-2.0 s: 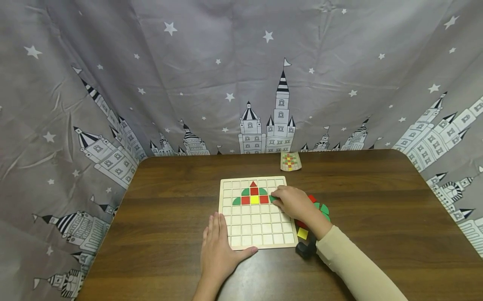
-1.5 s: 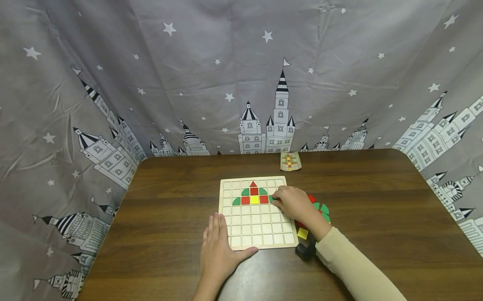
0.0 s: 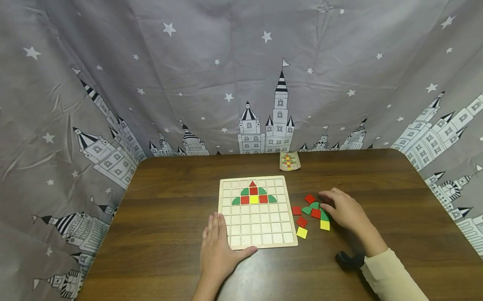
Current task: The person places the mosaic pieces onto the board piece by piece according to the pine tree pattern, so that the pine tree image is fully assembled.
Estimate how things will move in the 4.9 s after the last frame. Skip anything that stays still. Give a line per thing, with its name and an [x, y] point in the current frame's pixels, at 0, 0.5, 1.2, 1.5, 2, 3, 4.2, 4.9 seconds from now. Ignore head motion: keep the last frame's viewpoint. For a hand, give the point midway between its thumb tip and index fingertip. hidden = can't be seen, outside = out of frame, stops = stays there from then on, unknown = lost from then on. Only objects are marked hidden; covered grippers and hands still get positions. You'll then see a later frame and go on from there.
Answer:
green quarter-circle mosaic tile: [322, 209] [324, 208] [324, 207] [325, 206] [324, 208] [324, 206] [253, 209] [245, 211]
right hand: [309, 200] [315, 205] [314, 203] [315, 202] [313, 206] [311, 204] [242, 212] [233, 213]

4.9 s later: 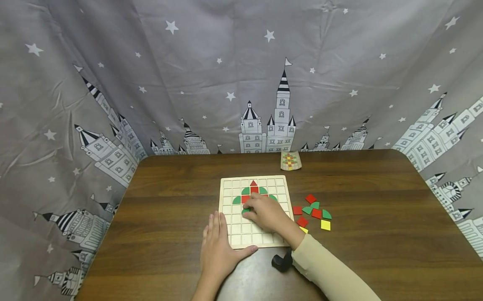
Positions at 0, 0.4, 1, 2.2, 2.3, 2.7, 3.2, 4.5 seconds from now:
right hand: [234, 212] [233, 211] [233, 210] [236, 209] [237, 209] [237, 210] [250, 207] [304, 217]

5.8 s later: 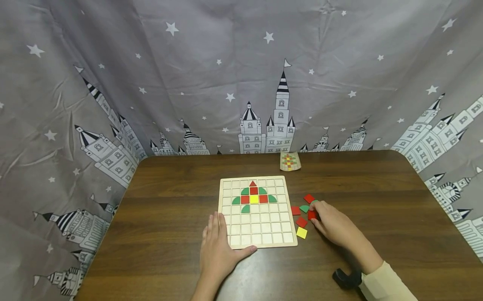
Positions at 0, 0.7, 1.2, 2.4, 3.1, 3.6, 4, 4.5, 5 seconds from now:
red square mosaic tile: [312, 215] [301, 211] [262, 211] [255, 209] stops
right hand: [302, 215] [287, 213] [250, 212] [243, 209] [243, 208] [249, 209] [280, 206] [310, 214] [309, 215]

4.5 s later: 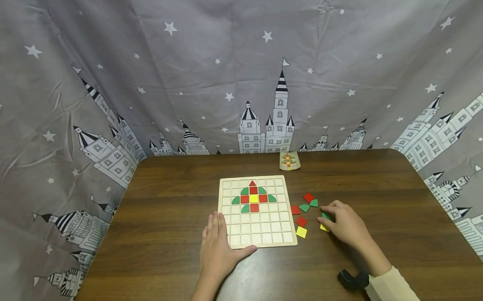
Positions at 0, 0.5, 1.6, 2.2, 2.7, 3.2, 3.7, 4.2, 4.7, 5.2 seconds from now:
green quarter-circle mosaic tile: [325, 216] [325, 215] [288, 204] [264, 206] stops
right hand: [309, 213] [308, 214] [273, 204] [250, 207] [254, 213] [257, 214] [257, 214] [277, 205] [304, 205] [305, 208]

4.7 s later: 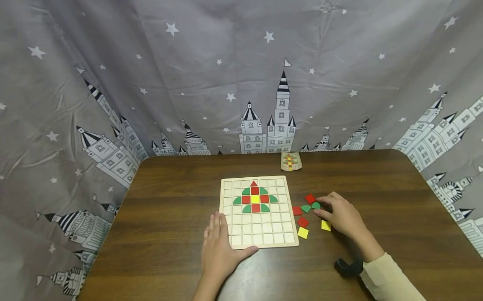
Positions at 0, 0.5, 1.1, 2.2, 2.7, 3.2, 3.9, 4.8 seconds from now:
green quarter-circle mosaic tile: [316, 205] [317, 207] [271, 205] [237, 220] stops
right hand: [306, 205] [307, 209] [263, 207] [228, 221] [227, 220] [228, 221] [268, 201] [301, 197]

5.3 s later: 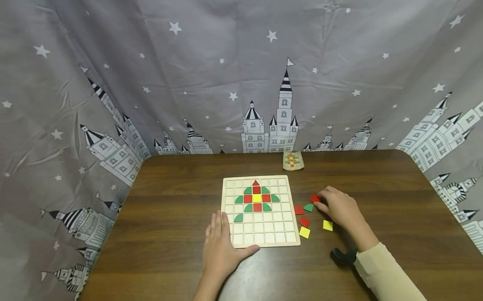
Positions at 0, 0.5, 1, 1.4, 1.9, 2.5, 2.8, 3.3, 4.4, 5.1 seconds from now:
red square mosaic tile: [315, 199] [315, 199] [315, 199] [313, 199] [294, 197] [252, 212] [248, 216] stops
right hand: [307, 200] [308, 202] [306, 200] [305, 199] [285, 197] [244, 211] [240, 215] [240, 216] [239, 219] [266, 214]

